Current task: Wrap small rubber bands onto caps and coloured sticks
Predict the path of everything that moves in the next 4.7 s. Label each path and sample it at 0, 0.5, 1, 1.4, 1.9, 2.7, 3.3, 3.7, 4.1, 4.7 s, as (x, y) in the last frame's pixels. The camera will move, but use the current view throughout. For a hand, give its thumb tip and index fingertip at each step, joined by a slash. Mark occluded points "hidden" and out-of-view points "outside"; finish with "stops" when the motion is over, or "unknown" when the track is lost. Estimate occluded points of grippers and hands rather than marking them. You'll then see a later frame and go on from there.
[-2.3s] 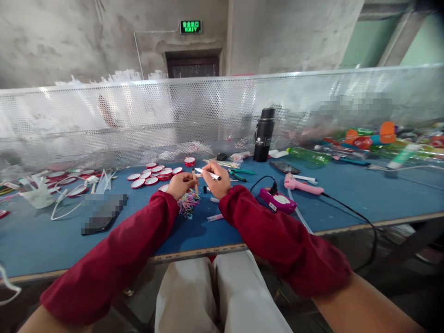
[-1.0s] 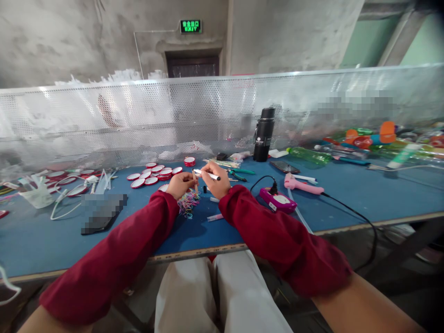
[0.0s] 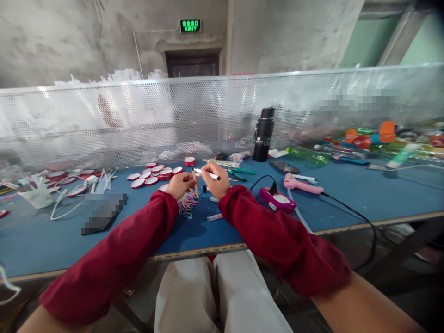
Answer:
wooden craft stick: (196, 182) (196, 182) (196, 183) (196, 182) (195, 182) (195, 182) (194, 181) (191, 179) (187, 177) (185, 174)
white marker with black end: (207, 174) (207, 174) (207, 175) (207, 174) (208, 174) (208, 173) (213, 167) (205, 179) (208, 175) (207, 170)
left hand: (200, 181)/(197, 181) (200, 181)/(197, 180) (200, 181)/(197, 180) (200, 181)/(197, 180) (199, 181)/(197, 180) (199, 180)/(197, 180) (198, 179)/(197, 179) (196, 176)/(194, 179) (194, 174)/(192, 177) (198, 174)/(194, 178)
right hand: (203, 171)/(203, 174) (203, 172)/(202, 175) (202, 172)/(202, 175) (203, 172)/(202, 174) (203, 171)/(203, 174) (204, 171)/(203, 173) (211, 172)/(210, 166) (204, 189)/(200, 180) (205, 182)/(202, 174) (200, 176)/(200, 167)

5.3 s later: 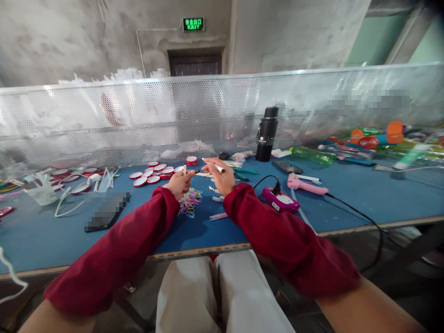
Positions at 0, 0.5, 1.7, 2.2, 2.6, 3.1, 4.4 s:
white marker with black end: (215, 166) (214, 167) (211, 167) (212, 185) stops
right hand: (209, 164)/(205, 162) (215, 159)/(213, 167) (206, 163)/(208, 170) (212, 177)/(214, 173) (223, 184)/(225, 184) (205, 176)/(205, 175) (215, 157)/(212, 167)

